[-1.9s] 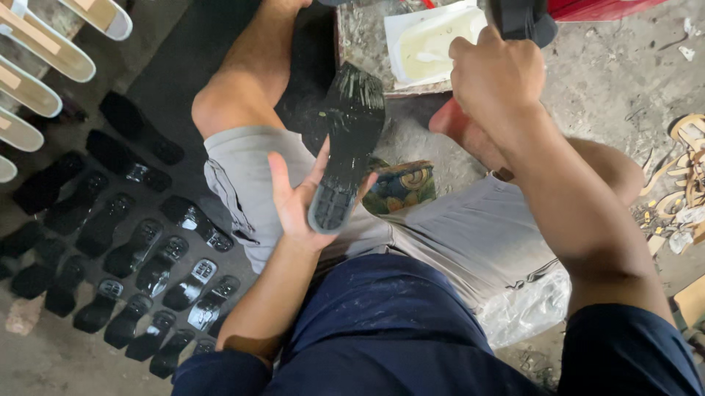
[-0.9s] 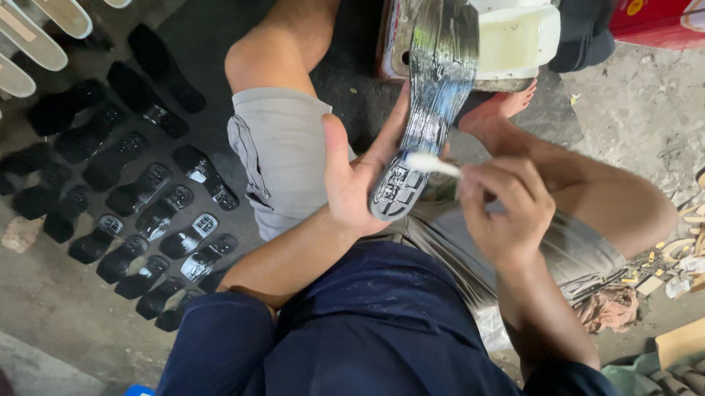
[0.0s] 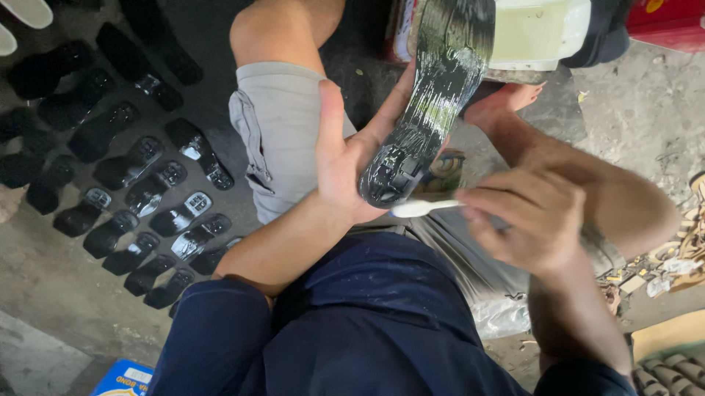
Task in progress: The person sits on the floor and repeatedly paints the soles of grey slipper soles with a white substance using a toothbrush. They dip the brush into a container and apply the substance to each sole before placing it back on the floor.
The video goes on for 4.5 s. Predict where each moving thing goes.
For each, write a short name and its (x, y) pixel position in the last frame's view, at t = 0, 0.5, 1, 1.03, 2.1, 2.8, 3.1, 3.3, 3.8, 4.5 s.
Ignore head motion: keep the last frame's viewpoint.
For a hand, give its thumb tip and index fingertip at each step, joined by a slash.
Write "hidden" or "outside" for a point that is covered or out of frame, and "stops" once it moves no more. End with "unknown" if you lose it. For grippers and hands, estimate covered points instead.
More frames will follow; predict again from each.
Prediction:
white toothbrush with blue bristles: (441, 205) (440, 228) (528, 162) (527, 158) outside (560, 191) (513, 118) (548, 77) (551, 105) (432, 186)
dark grey slipper sole: (436, 101) (406, 67) (181, 113) (186, 122) (229, 138) stops
dark grey slipper sole: hidden hidden outside outside outside (416, 86) (359, 104) (364, 192) (366, 185) (413, 199)
left hand: (318, 83)/(423, 71) (292, 81)/(393, 41) (178, 111)/(190, 97) (189, 117)/(196, 106) (264, 114)/(274, 123) (380, 88)/(382, 15) (318, 76)/(389, 39) (346, 140)/(413, 144) (314, 128)/(394, 135) (327, 135)/(441, 128)
right hand: (461, 201)/(462, 196) (455, 227)/(463, 220) (534, 182)/(536, 180) (532, 181)/(536, 178) outside (468, 171)/(523, 127) (517, 146)/(531, 132) (558, 93)/(556, 78) (574, 116)/(570, 98) (458, 194)/(456, 185)

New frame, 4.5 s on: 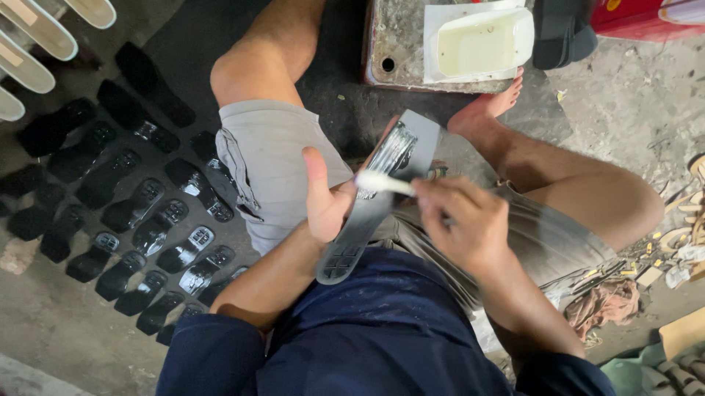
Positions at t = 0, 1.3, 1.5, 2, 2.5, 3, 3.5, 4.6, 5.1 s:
white toothbrush with blue bristles: (401, 187) (446, 154) (441, 150) (501, 70) (461, 148) (418, 183) (400, 210) (452, 186) (490, 45)
dark grey slipper sole: (378, 198) (359, 201) (354, 193) (368, 208) (371, 161) (394, 171) (376, 157) (361, 143) (364, 128)
left hand: (296, 148)/(403, 133) (257, 155)/(380, 142) (253, 154)/(375, 136) (317, 166)/(382, 167) (280, 144)/(377, 127) (293, 152)/(402, 131) (282, 157)/(379, 116) (272, 134)/(359, 122) (273, 131)/(358, 111)
right hand: (427, 192)/(423, 184) (471, 169)/(469, 157) (465, 163)/(463, 153) (520, 85)/(513, 77) (477, 160)/(473, 146) (434, 188)/(430, 178) (418, 211)/(416, 208) (470, 189)/(472, 185) (519, 60)/(510, 52)

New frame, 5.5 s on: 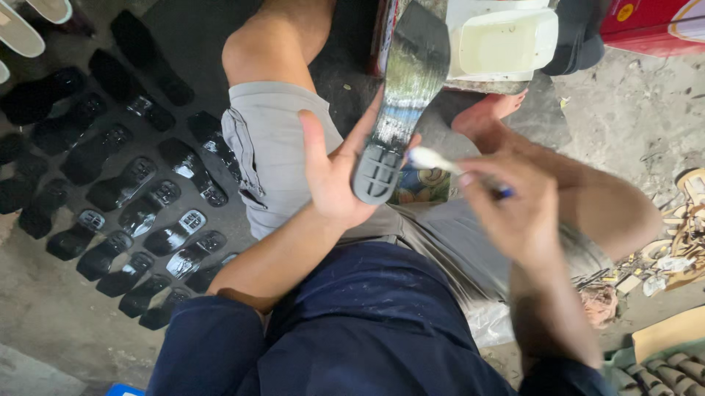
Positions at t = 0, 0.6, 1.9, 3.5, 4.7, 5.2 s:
white toothbrush with blue bristles: (454, 168) (424, 171) (419, 238) (474, 17) hidden (460, 125)
dark grey slipper sole: (403, 105) (400, 124) (391, 89) (185, 37) stops
dark grey slipper sole: hidden hidden hidden outside (355, 169) (367, 165)
left hand: (299, 119)/(392, 92) (301, 130)/(401, 112) (271, 114)/(384, 86) (247, 113)/(243, 110) (338, 136)/(386, 137) (303, 119)/(385, 107)
right hand: (462, 177)/(459, 161) (440, 169)/(442, 164) (434, 236)/(438, 228) (463, 38)/(479, 17) (500, 43)/(493, 33) (473, 134)/(470, 118)

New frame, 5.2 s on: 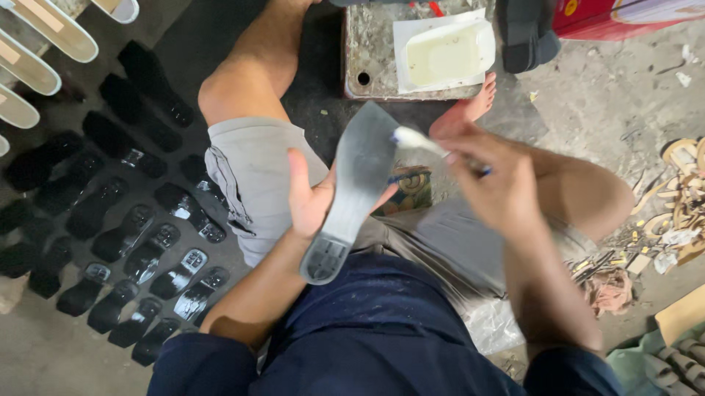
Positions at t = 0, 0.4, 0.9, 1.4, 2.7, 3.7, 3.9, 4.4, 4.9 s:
white toothbrush with blue bristles: (438, 150) (400, 180) (420, 182) (416, 190) (467, 61) (416, 150) (407, 171) (415, 174) (460, 130)
dark grey slipper sole: (352, 192) (376, 196) (375, 199) (362, 196) (369, 186) (392, 168) (382, 153) (394, 153) (342, 125)
left hand: (285, 154)/(365, 136) (306, 151)/(396, 133) (304, 155)/(399, 152) (281, 157)/(381, 148) (298, 161)/(372, 151) (293, 156)/(391, 141) (286, 163)/(379, 132) (285, 159)/(385, 129) (260, 139)/(341, 114)
right hand: (452, 157)/(447, 142) (420, 181)/(419, 174) (438, 189)/(435, 184) (440, 188)/(439, 183) (485, 74)/(480, 75) (431, 165)/(429, 157) (420, 175)/(422, 170) (432, 181)/(431, 170) (475, 140)/(474, 138)

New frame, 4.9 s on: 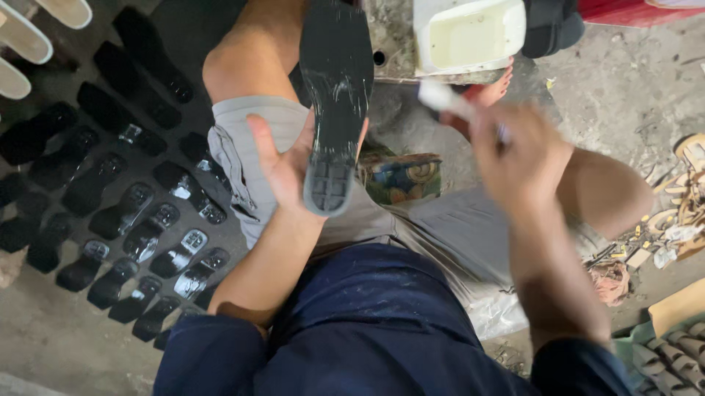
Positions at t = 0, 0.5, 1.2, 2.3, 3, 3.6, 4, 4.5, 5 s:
white toothbrush with blue bristles: (463, 109) (507, 63) (394, 192) (423, 194) (413, 203) (442, 204) (522, 150) (493, 137) (497, 102)
dark grey slipper sole: (335, 105) (346, 93) (376, 100) (371, 111) (374, 103) (359, 94) (160, 150) (236, 142) (234, 134)
left hand: (246, 122)/(333, 93) (240, 124)/(338, 84) (269, 133)/(369, 82) (267, 115)/(375, 87) (260, 117)/(370, 76) (255, 109)/(367, 71) (139, 170)/(169, 120) (254, 134)/(251, 137) (254, 131)/(240, 139)
right hand: (479, 120)/(478, 118) (526, 75)/(526, 73) (418, 185)/(420, 182) (440, 189)/(438, 187) (438, 198)/(437, 190) (465, 190)/(464, 185) (531, 159)/(528, 158) (501, 152)/(504, 151) (495, 125)/(498, 118)

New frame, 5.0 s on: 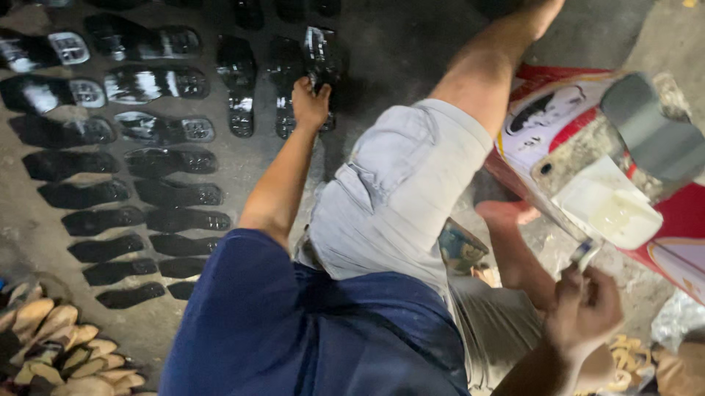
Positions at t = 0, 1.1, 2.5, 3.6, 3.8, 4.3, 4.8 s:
white toothbrush with blue bristles: (584, 257) (558, 330) (516, 281) (568, 275) (566, 276) (570, 258) (607, 245)
dark grey slipper sole: (322, 75) (510, 171) stops
dark grey slipper sole: (652, 129) (496, 145) (427, 234) (410, 223) (410, 224) (394, 202) (427, 195)
left hand: (331, 80)/(309, 73) (589, 166)/(624, 152) (460, 187)/(537, 247) (433, 165)/(505, 239) (435, 165)/(505, 239) (434, 160)/(464, 196) (441, 161)/(502, 203)
right hand: (569, 272)/(573, 268) (542, 307)/(577, 292) (530, 289)/(542, 288) (565, 292)/(574, 291) (571, 290)/(582, 288) (571, 273)/(578, 276) (610, 256)/(611, 250)

